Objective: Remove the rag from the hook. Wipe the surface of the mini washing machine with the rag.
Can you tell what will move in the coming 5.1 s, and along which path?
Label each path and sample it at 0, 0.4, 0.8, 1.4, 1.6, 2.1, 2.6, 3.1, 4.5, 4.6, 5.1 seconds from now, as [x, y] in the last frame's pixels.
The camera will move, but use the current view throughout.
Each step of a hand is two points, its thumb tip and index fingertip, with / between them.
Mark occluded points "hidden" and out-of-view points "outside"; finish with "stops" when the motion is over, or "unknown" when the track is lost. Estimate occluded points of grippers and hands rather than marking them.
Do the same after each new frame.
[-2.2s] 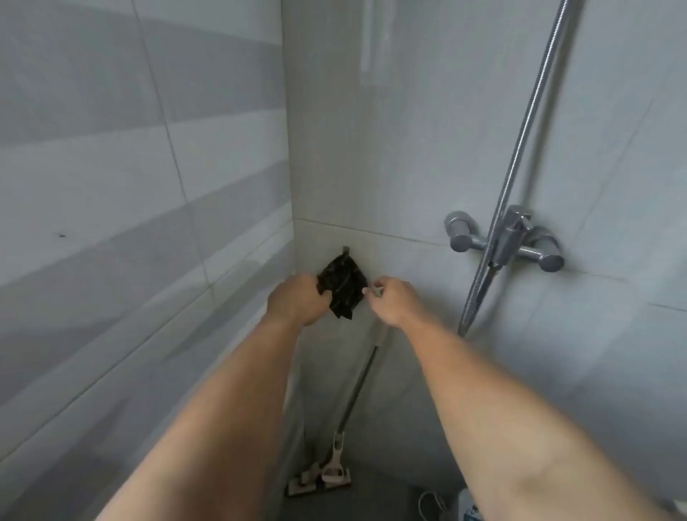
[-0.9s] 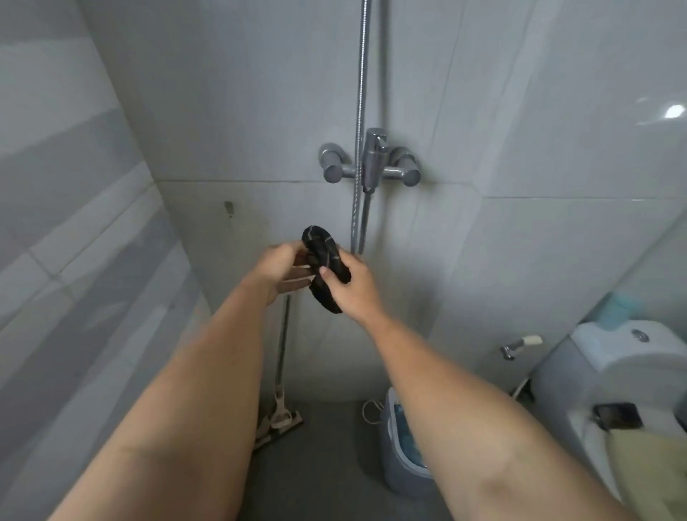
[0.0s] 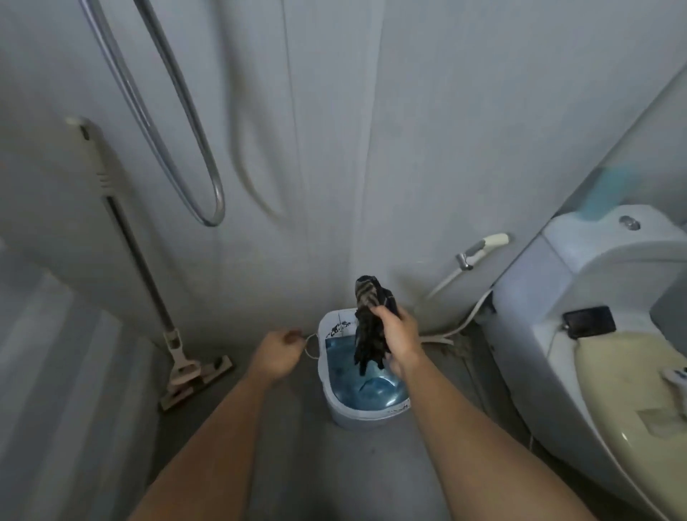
dark striped rag: [371, 320] [333, 307] [329, 311] [323, 320] [321, 325] [321, 327] [325, 321] [331, 317] [319, 316] [327, 309] [352, 309]
left hand: [304, 338]/[304, 339] [339, 394]/[313, 349] [342, 405]/[320, 344] stops
right hand: [369, 310]/[368, 308] [331, 314]/[332, 299] [335, 322]/[337, 304] [319, 336]/[323, 318] [319, 341]/[320, 328] [326, 341]/[321, 325] [336, 336]/[328, 314] [331, 332]/[332, 312] [330, 329]/[321, 314] [340, 320]/[331, 308] [364, 312]/[356, 310]

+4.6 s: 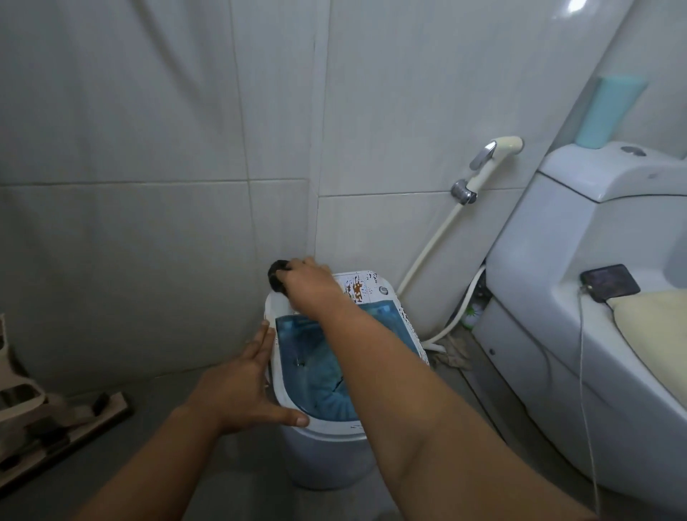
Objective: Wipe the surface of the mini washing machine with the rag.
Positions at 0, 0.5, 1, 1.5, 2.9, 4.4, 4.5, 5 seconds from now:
dark striped rag: [278, 275] [316, 273] [343, 274] [360, 277] [415, 334] [364, 414] [362, 414] [356, 419]
left hand: [308, 419]/[273, 315] [310, 418]/[274, 314] [312, 420]/[276, 314] [312, 419]/[276, 314] [307, 426]/[276, 322] [298, 432]/[273, 323] stops
right hand: [298, 290]/[284, 275] [335, 275]/[322, 275] [354, 293]/[347, 281] [361, 305]/[365, 273] [421, 345]/[416, 331] [351, 456]/[342, 417] [348, 458]/[338, 418] [342, 454]/[336, 413]

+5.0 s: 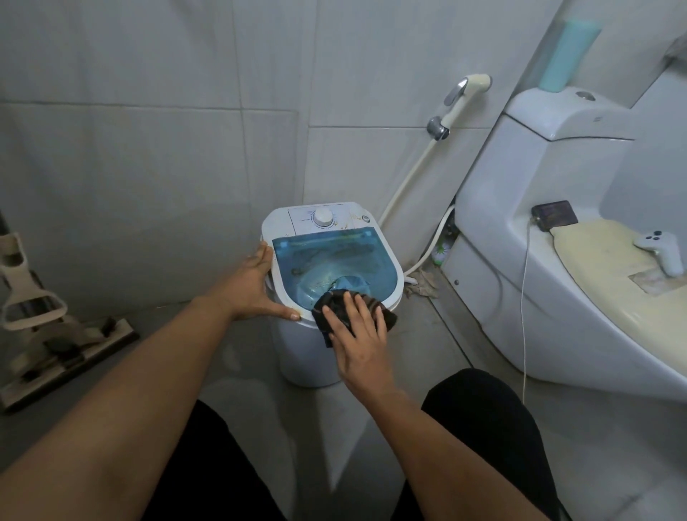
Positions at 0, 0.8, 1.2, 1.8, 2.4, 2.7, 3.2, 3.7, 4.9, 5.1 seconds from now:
dark striped rag: [346, 309] [308, 303] [300, 296] [318, 276] [275, 234] [277, 217] [268, 222] [272, 202] [332, 200] [337, 206]
left hand: [300, 317]/[270, 240] [281, 310]/[267, 243] [286, 317]/[269, 253] [286, 317]/[280, 282] [292, 313]/[278, 263] [294, 314]/[269, 251] [294, 314]/[272, 253] [296, 310]/[280, 243] [302, 313]/[280, 245] [301, 314]/[283, 246]
right hand: [335, 335]/[330, 306] [289, 326]/[283, 299] [279, 314]/[273, 292] [274, 274]/[268, 257] [258, 239]/[256, 212] [257, 216]/[262, 200] [269, 227]/[272, 212] [278, 210]/[277, 193] [347, 210]/[337, 206] [344, 219]/[338, 215]

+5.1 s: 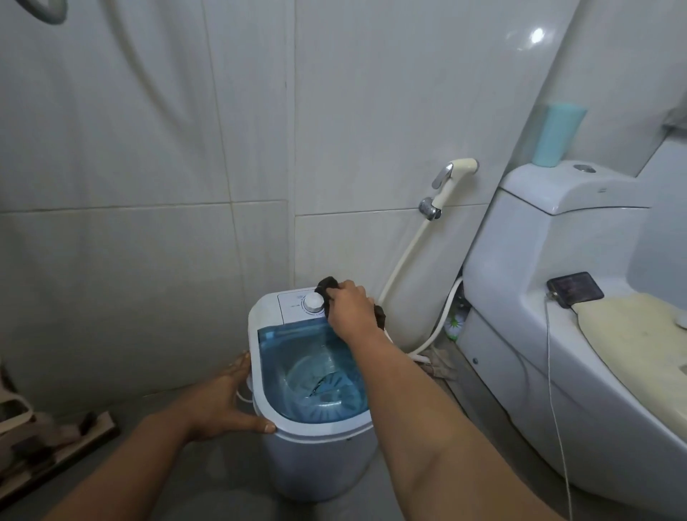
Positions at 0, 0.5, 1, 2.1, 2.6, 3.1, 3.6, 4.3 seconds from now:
dark striped rag: [327, 290] [336, 297] [331, 294] [361, 295] [378, 325] [393, 365] [321, 431] [303, 389]
left hand: [275, 427]/[263, 340] [275, 428]/[261, 341] [275, 426]/[262, 340] [274, 427]/[263, 341] [273, 431]/[268, 346] [272, 437]/[269, 351] [268, 432]/[259, 348] [247, 422]/[254, 382]
right hand: [335, 304]/[330, 299] [349, 312]/[341, 305] [342, 309]/[337, 303] [367, 303]/[360, 298] [385, 331]/[374, 323] [397, 379]/[394, 357] [315, 459]/[305, 424] [250, 388]/[249, 371]

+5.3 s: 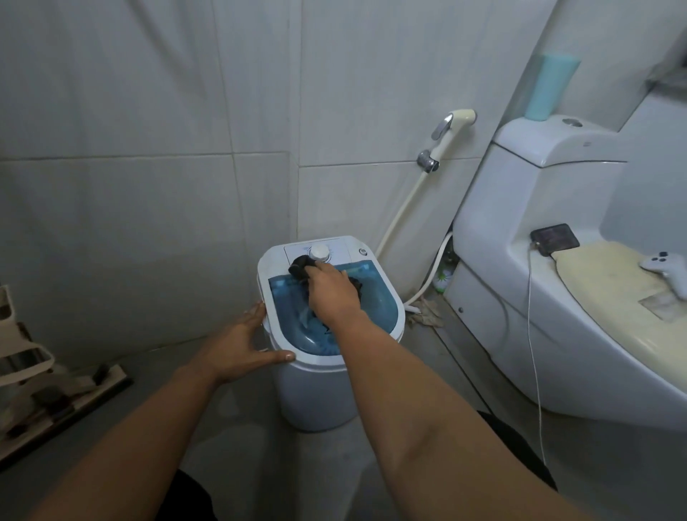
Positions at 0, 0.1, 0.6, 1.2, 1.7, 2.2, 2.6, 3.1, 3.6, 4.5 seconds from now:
dark striped rag: [303, 269] [318, 267] [360, 264] [305, 287] [305, 295] [376, 294] [347, 315] [311, 337] [348, 327] [339, 262]
left hand: [293, 353]/[275, 293] [294, 355]/[275, 294] [296, 355]/[276, 296] [296, 355]/[281, 295] [297, 358]/[286, 299] [297, 356]/[282, 299] [297, 357]/[280, 298] [292, 363]/[287, 305] [294, 361]/[276, 294] [294, 359]/[276, 297]
right hand: [319, 284]/[308, 274] [336, 284]/[326, 273] [356, 276]/[362, 271] [307, 299]/[305, 286] [314, 316]/[307, 298] [383, 310]/[377, 296] [350, 328]/[347, 312] [293, 344]/[288, 324] [345, 341]/[341, 322] [344, 270]/[338, 267]

